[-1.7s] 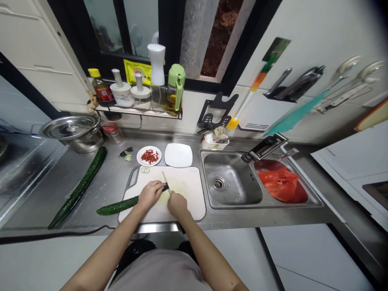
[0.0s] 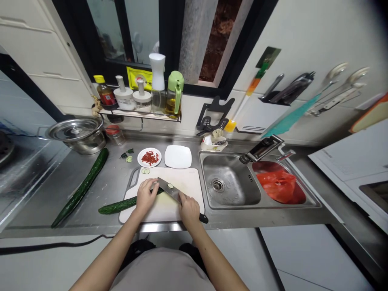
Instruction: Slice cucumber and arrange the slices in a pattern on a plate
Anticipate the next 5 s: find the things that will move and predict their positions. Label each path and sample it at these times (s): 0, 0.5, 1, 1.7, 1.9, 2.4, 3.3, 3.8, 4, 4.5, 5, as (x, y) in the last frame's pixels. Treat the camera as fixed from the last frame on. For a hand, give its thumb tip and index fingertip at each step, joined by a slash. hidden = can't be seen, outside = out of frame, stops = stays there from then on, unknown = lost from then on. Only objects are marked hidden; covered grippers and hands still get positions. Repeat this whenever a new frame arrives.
thin cucumber slice: (170, 186) (167, 188) (160, 181) (150, 170) stops
left hand: (157, 184)/(159, 180) (165, 189)/(167, 185) (157, 180)/(157, 182) (146, 169)/(147, 171) (146, 169)/(147, 171) (150, 170)/(148, 170) (159, 184)/(159, 184) (163, 187)/(165, 185) stops
right hand: (182, 202)/(180, 194) (181, 203)/(180, 191) (185, 208)/(184, 196) (187, 206)/(187, 195) (187, 205)/(186, 195) (186, 203)/(186, 194) (186, 197)/(185, 195) (181, 195)/(180, 196) (179, 194)/(179, 197) (175, 196)/(174, 196) (174, 198)/(173, 198)

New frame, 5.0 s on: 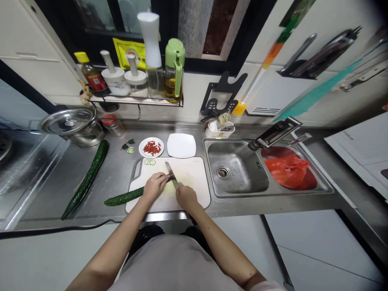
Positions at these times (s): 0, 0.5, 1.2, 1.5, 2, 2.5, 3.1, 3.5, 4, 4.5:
right hand: (179, 189)/(179, 188) (182, 196)/(181, 194) (178, 188)/(176, 186) (176, 186)/(174, 183) (174, 183)/(172, 182) (174, 184)/(173, 182) (179, 193)/(177, 191) (179, 193)/(177, 192) (176, 187)/(175, 185) (175, 184)/(174, 183)

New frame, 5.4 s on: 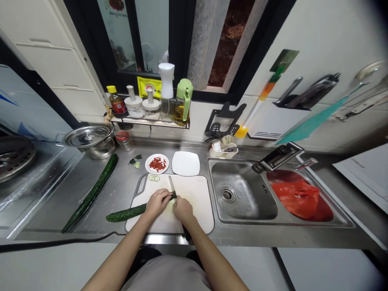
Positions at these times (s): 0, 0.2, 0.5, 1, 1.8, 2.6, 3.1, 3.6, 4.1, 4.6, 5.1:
kitchen knife with black handle: (174, 192) (174, 193) (175, 199) (184, 198) (186, 204) (191, 199) (191, 200) (189, 198) stops
thin cucumber slice: hidden hidden hidden (184, 196) (181, 196) (159, 179) stops
left hand: (170, 196)/(173, 195) (170, 195)/(173, 195) (170, 196)/(173, 195) (166, 192)/(166, 189) (180, 195)/(181, 193) (158, 179)/(157, 179) (158, 178)/(158, 178) (158, 180)/(158, 178) (158, 180)/(156, 178) (157, 181)/(154, 178) (162, 192)/(162, 191)
right hand: (177, 202)/(176, 201) (177, 204)/(177, 202) (179, 209)/(178, 207) (193, 208)/(190, 202) (189, 209)/(188, 197) (200, 210)/(199, 200) (200, 211)/(199, 201) (198, 209)/(197, 200) (198, 209)/(197, 200) (197, 207)/(197, 200) (195, 205)/(195, 202)

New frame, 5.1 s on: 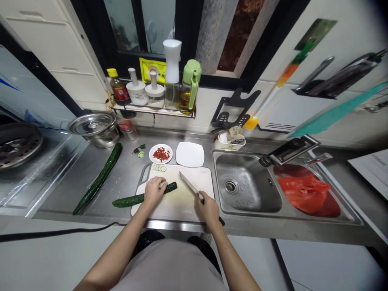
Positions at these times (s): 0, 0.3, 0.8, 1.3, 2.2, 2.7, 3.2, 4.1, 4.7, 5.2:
kitchen knife with black handle: (192, 188) (192, 186) (182, 187) (179, 187) (181, 196) (179, 191) (176, 184) (178, 189) (176, 184) (180, 193)
left hand: (166, 182)/(166, 181) (170, 185)/(170, 184) (174, 187)/(176, 184) stops
right hand: (198, 196)/(199, 192) (196, 194)/(195, 193) (186, 196)/(185, 195) (184, 197)/(183, 196) (187, 208)/(186, 206) (185, 202)/(183, 200) (180, 193)/(179, 191) (182, 200)/(180, 198) (180, 194)/(179, 191) (184, 204)/(182, 201)

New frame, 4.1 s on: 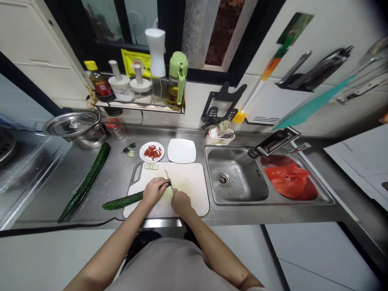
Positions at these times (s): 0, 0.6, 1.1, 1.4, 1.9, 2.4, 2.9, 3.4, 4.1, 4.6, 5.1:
kitchen knife with black handle: (171, 186) (169, 181) (173, 189) (172, 188) (172, 184) (169, 180) (170, 182) (176, 190) (178, 189) (181, 193) (181, 195)
left hand: (167, 183)/(169, 181) (167, 183)/(169, 182) (167, 183)/(170, 181) (167, 183)/(170, 181) (167, 183)/(170, 181) (167, 183)/(170, 181) (167, 183)/(169, 182) (167, 183)/(169, 182) (160, 181)/(160, 175) (172, 187)/(172, 184) (174, 184)/(173, 187)
right hand: (176, 196)/(174, 194) (173, 190)/(172, 188) (178, 200)/(176, 197) (178, 199)/(176, 197) (176, 192)/(174, 191) (174, 189)/(172, 187) (175, 192)/(174, 189) (182, 199)/(180, 197) (189, 196)/(186, 189) (188, 197)/(185, 187) (189, 202)/(187, 191)

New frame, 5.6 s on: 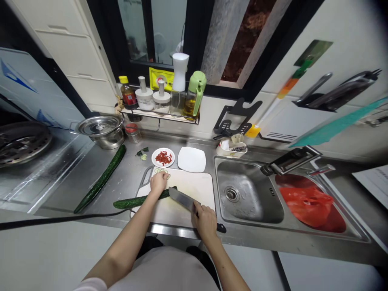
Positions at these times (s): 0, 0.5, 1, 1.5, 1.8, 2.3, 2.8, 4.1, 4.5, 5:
kitchen knife with black handle: (187, 203) (187, 200) (188, 200) (188, 200) (188, 200) (188, 200) (195, 193) (189, 192) (184, 192) (181, 192)
left hand: (167, 173)/(167, 176) (167, 170)/(166, 169) (167, 174)/(166, 171) (166, 174)/(168, 174) (167, 173)/(169, 172) (168, 174)/(169, 173) (167, 187)/(168, 186) (173, 191)/(176, 188) stops
right hand: (196, 213)/(195, 202) (197, 211)/(196, 201) (197, 209)/(196, 201) (197, 210)/(196, 202) (196, 209)/(196, 202) (196, 208)/(195, 203) (199, 203)/(197, 202) (191, 202)/(190, 201) (188, 202)/(186, 201) (184, 202)/(183, 201)

